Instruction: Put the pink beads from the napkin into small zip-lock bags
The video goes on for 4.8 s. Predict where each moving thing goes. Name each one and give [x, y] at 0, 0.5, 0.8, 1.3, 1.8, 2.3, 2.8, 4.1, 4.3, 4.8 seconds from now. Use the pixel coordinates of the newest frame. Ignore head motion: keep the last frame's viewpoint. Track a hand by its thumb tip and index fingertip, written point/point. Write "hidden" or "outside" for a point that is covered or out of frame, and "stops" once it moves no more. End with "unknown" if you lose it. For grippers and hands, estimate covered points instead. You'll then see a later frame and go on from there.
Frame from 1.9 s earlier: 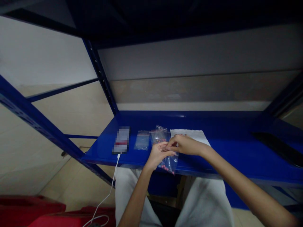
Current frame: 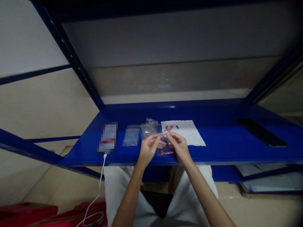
small clear zip-lock bag with pink beads: [165, 144] [162, 147] [162, 148] [162, 147] [164, 149] [163, 148] [162, 147] [165, 149] [164, 149] [159, 149]
left hand: [160, 137]/[163, 138] [158, 138]/[162, 140] [158, 138]/[162, 140] [158, 138]/[157, 142] [160, 140]/[157, 144] [158, 139]/[155, 143] [158, 139]/[157, 142] [161, 138]/[163, 144] [159, 139]/[164, 144] [156, 141]/[160, 145]
right hand: [166, 135]/[164, 136] [163, 138]/[162, 140] [163, 139]/[162, 140] [163, 138]/[163, 140] [162, 140]/[160, 140] [163, 138]/[163, 142] [164, 137]/[163, 140] [167, 136]/[169, 143] [167, 137]/[170, 144] [159, 141]/[159, 139]

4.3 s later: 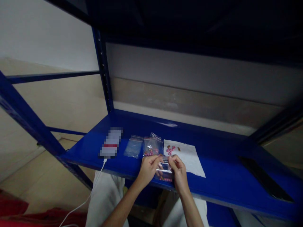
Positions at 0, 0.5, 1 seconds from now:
small clear zip-lock bag with pink beads: [165, 170] [160, 168] [150, 148]
left hand: [162, 158]/[165, 164] [159, 160]/[162, 165] [139, 147]/[139, 138]
right hand: [169, 158]/[172, 166] [162, 160]/[162, 158] [154, 141]/[160, 132]

